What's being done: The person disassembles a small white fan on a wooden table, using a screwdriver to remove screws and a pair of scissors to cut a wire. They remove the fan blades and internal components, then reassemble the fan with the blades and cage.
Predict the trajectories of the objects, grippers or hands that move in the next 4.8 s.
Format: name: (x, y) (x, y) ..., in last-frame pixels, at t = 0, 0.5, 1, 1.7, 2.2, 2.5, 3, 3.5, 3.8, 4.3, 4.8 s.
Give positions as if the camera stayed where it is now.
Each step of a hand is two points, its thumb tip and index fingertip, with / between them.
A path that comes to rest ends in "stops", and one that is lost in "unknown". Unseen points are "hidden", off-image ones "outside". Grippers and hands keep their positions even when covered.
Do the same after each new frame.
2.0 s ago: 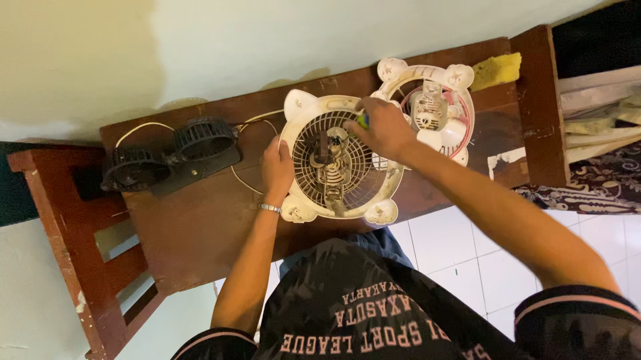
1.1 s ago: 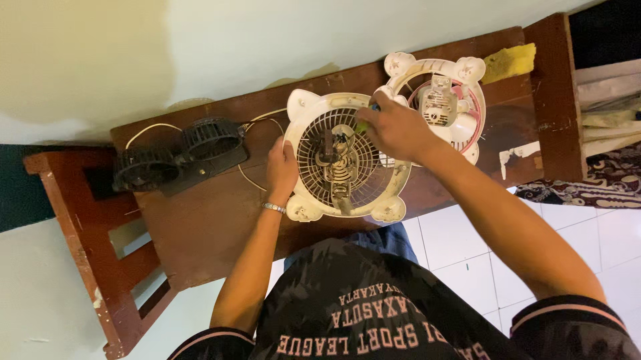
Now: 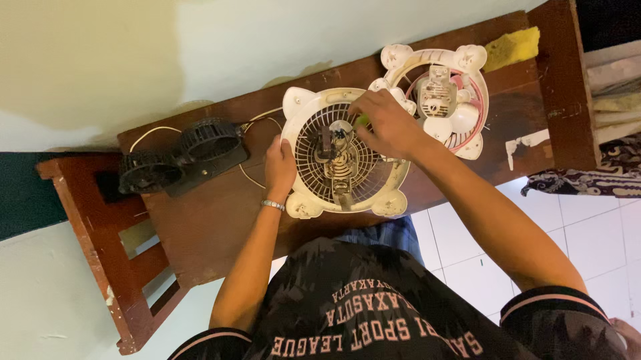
right hand: (361, 128)/(355, 114) (364, 119)/(366, 110) (359, 114)/(364, 95) (378, 124)/(364, 118) (373, 113)/(375, 94) (372, 116)/(374, 95) (370, 117)/(371, 115) (370, 125)/(362, 106) (381, 127)/(362, 124) (367, 116)/(375, 110) (359, 124)/(366, 97)

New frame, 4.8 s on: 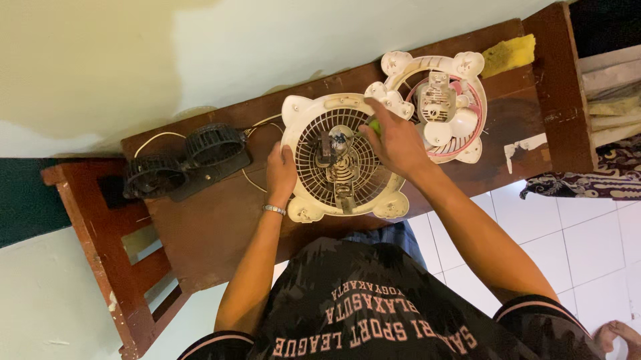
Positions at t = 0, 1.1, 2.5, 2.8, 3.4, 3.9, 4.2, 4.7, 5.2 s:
green-handled screwdriver: (372, 126) (372, 128) hidden hidden hidden hidden hidden (336, 126) (343, 132)
left hand: (287, 145)/(292, 143) (288, 143)/(292, 141) (324, 157)/(279, 120) stops
right hand: (362, 128)/(368, 101) (380, 127)/(385, 111) (331, 126)/(341, 114) (330, 126)/(340, 112) (331, 120)/(347, 109) (333, 118)/(347, 112) (345, 134)/(335, 117) (334, 137)/(344, 115) (362, 136)/(342, 112)

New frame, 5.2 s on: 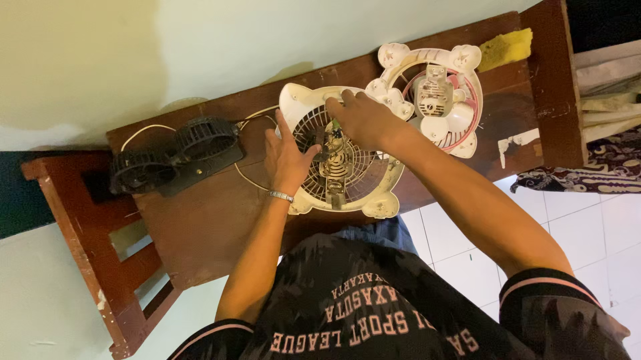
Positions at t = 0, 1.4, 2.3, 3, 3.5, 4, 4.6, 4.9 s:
green-handled screwdriver: (335, 125) (332, 127) hidden (345, 112) (344, 112) (340, 122) (333, 124) hidden
right hand: (355, 129)/(336, 104) (343, 136)/(325, 124) (327, 124)/(333, 105) (343, 117)/(346, 102) (339, 109)/(358, 101) (354, 126)/(345, 110) (333, 116)/(349, 99) (338, 123)/(343, 109)

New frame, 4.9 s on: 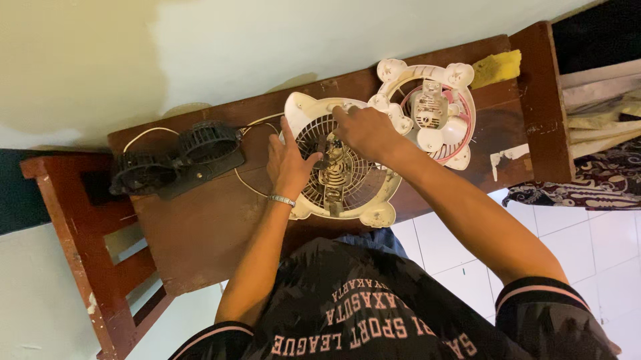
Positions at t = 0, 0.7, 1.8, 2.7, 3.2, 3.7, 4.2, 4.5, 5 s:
right hand: (340, 133)/(345, 120) (325, 128)/(351, 126) (336, 108)/(360, 132) (332, 128)/(349, 110) (347, 142)/(340, 142) (341, 123)/(352, 110) (332, 136)/(344, 118) (345, 132)/(348, 117) (336, 125)/(359, 119)

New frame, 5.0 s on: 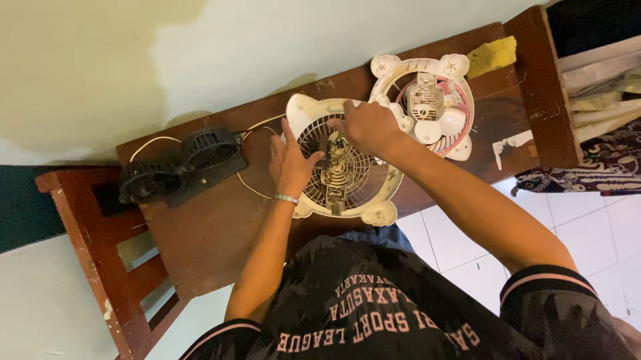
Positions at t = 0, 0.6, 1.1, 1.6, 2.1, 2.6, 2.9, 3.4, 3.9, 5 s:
green-handled screwdriver: hidden hidden hidden (355, 139) (392, 127) (400, 133) (398, 131) (398, 129) (372, 137) hidden
left hand: (322, 156)/(281, 119) (323, 154)/(278, 121) (322, 156)/(278, 123) (317, 157)/(272, 125) (327, 156)/(308, 126) (338, 149)/(342, 142) (334, 148)/(340, 141) (334, 150)/(338, 141) (340, 156)/(338, 143) (338, 147)/(339, 143)
right hand: (333, 124)/(355, 116) (343, 140)/(330, 132) (353, 129)/(350, 122) (359, 138)/(372, 137) (397, 139)/(404, 131) (387, 152)/(405, 138) (390, 152)/(402, 138) (394, 149)/(410, 129) (376, 142)/(379, 131) (337, 129)/(356, 114)

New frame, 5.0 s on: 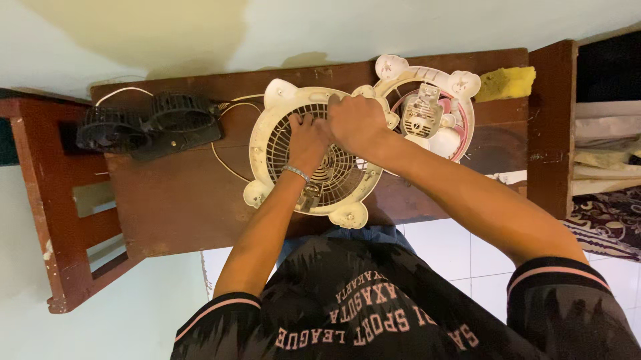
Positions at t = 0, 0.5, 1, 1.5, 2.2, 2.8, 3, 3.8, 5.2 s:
right hand: (321, 124)/(343, 112) (328, 134)/(347, 133) (337, 123)/(357, 118) (334, 128)/(354, 121) (348, 108)/(367, 108) (359, 127)/(374, 127) (361, 128)/(376, 128) (367, 131)/(379, 131) (369, 130)/(382, 130)

